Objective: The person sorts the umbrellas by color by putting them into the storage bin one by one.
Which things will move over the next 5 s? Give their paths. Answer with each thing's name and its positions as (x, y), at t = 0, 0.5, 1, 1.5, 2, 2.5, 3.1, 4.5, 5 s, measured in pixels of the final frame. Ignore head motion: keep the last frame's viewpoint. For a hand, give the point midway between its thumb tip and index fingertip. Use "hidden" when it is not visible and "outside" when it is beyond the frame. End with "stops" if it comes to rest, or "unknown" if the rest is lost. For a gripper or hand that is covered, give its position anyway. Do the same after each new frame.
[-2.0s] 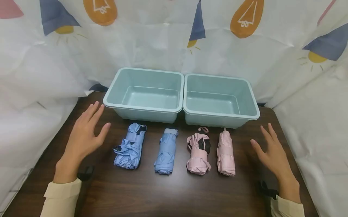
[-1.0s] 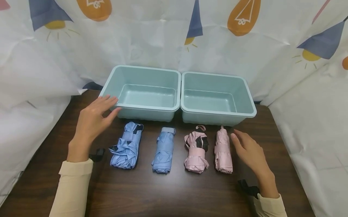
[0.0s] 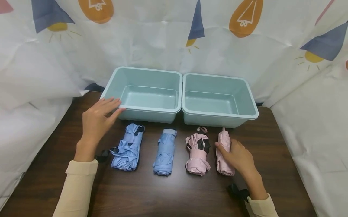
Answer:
slim pink folded umbrella: (225, 153) (224, 153) (225, 154) (226, 155) (222, 156) (227, 154) (229, 149) (237, 94) (224, 81)
right hand: (220, 142) (220, 143) (219, 143) (219, 146) (217, 145) (218, 144) (221, 139) (224, 89) (214, 80)

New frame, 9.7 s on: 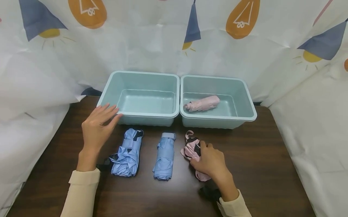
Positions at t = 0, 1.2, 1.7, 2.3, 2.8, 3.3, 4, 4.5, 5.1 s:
pink and black folded umbrella: (196, 158) (197, 159) (198, 160) (203, 156) (216, 143) (229, 119) (229, 93) (225, 88) (216, 108)
right hand: (193, 153) (190, 154) (190, 154) (194, 152) (208, 139) (221, 115) (226, 96) (223, 91) (218, 90)

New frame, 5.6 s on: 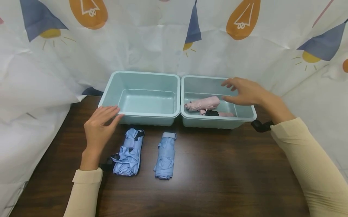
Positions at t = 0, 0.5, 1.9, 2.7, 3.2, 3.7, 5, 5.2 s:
right hand: (218, 92) (222, 95) (232, 104) (237, 114) (236, 118) stops

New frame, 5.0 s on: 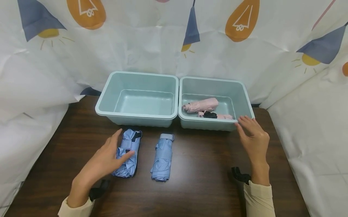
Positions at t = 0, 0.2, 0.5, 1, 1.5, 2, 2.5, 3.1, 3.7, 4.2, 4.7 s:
blue and black folded umbrella: (128, 154) (128, 154) (129, 154) (130, 153) (129, 153) (129, 153) (128, 152) (124, 153) (114, 150) (107, 127) (118, 103)
left hand: (121, 141) (123, 142) (124, 145) (124, 147) (123, 146) (123, 146) (124, 145) (119, 147) (111, 145) (106, 122) (118, 99)

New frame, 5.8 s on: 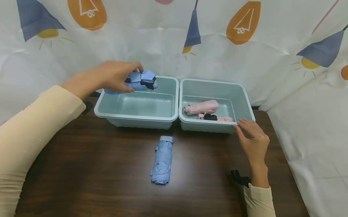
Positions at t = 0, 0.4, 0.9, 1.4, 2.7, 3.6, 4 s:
blue and black folded umbrella: (132, 81) (146, 112) stops
left hand: (133, 80) (127, 78) (125, 79) (127, 82) (139, 137) (158, 153) (161, 156)

